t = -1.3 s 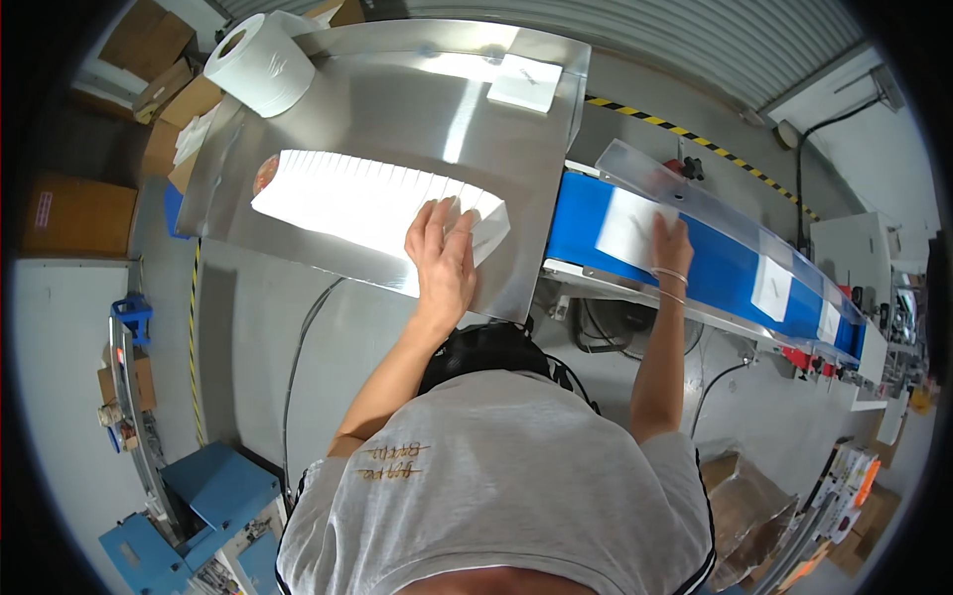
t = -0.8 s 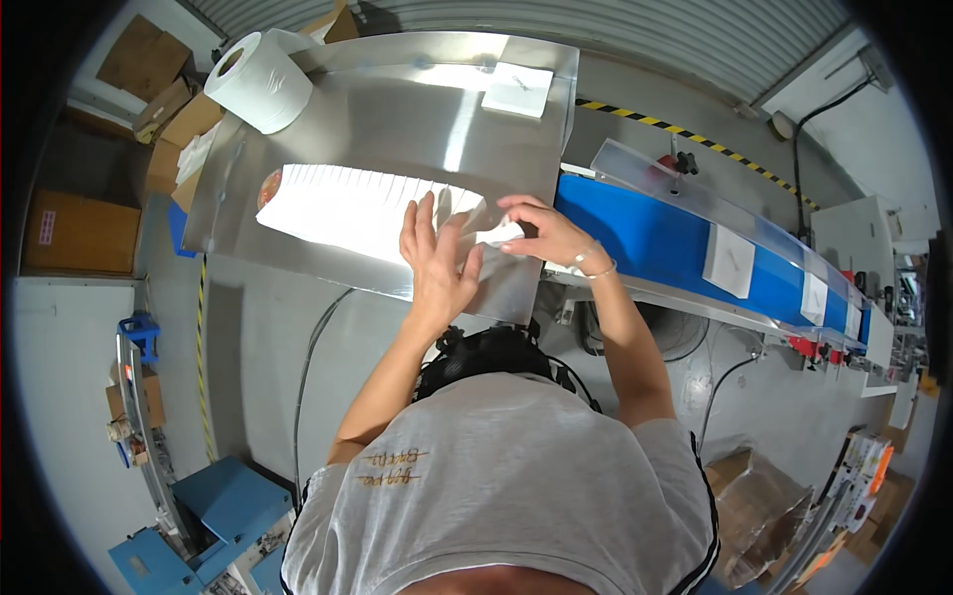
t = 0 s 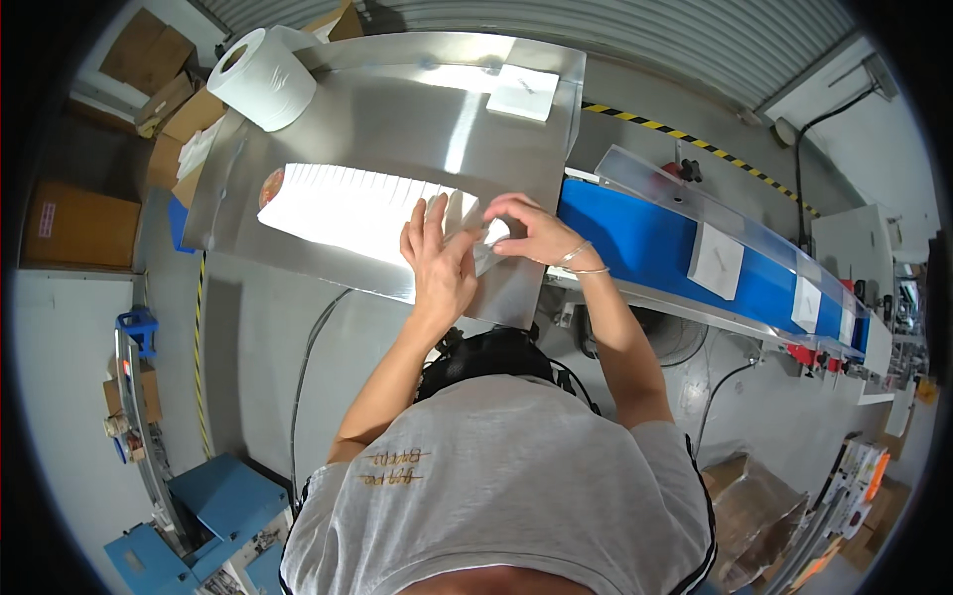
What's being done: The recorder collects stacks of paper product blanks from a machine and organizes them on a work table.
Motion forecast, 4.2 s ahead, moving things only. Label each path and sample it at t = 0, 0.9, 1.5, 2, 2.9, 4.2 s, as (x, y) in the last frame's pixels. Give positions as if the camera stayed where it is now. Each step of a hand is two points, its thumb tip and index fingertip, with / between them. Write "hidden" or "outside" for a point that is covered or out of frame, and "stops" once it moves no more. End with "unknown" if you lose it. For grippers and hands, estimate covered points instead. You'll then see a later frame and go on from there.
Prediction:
white stack of paper blanks: (494, 237) (721, 263) (721, 263) (721, 263) (721, 263) hidden
white stack of paper blanks: hidden (483, 233) (669, 246) (744, 276) (744, 276) hidden
white stack of paper blanks: hidden hidden (461, 226) (466, 221) (687, 257) (687, 257)
white stack of paper blanks: hidden hidden hidden hidden (458, 221) (765, 285)
left hand: (462, 251)/(474, 229) (456, 246)/(465, 225) (434, 238)/(440, 212) (438, 236)/(440, 211) (435, 236)/(434, 208) (403, 226)/(409, 204)
right hand: (500, 252)/(488, 218) (489, 243)/(483, 210) (629, 213)/(655, 190) (475, 237)/(465, 203) (469, 234)/(464, 205) (644, 223)/(674, 212)

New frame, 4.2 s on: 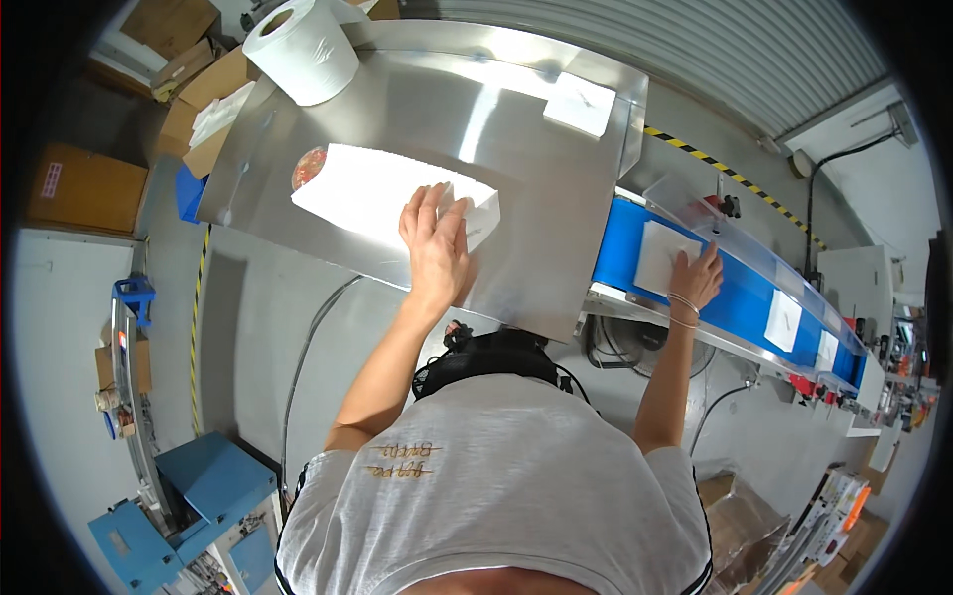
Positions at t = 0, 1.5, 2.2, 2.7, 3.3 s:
white stack of paper blanks: (667, 260) (822, 331) (822, 331) (822, 331) hidden
white stack of paper blanks: hidden (528, 226) (713, 276) stops
white stack of paper blanks: hidden (457, 212) (473, 211) (658, 251) (754, 297)
white stack of paper blanks: hidden hidden hidden (451, 208) (514, 221)
left hand: (455, 227)/(465, 204) (428, 216)/(434, 189) (445, 223)/(448, 198) (421, 216)/(429, 193) (407, 207)/(408, 181)
right hand: (679, 248)/(707, 240) (546, 217)/(549, 205) (474, 224)/(470, 185) (672, 232)/(706, 229) (536, 206)/(542, 200)

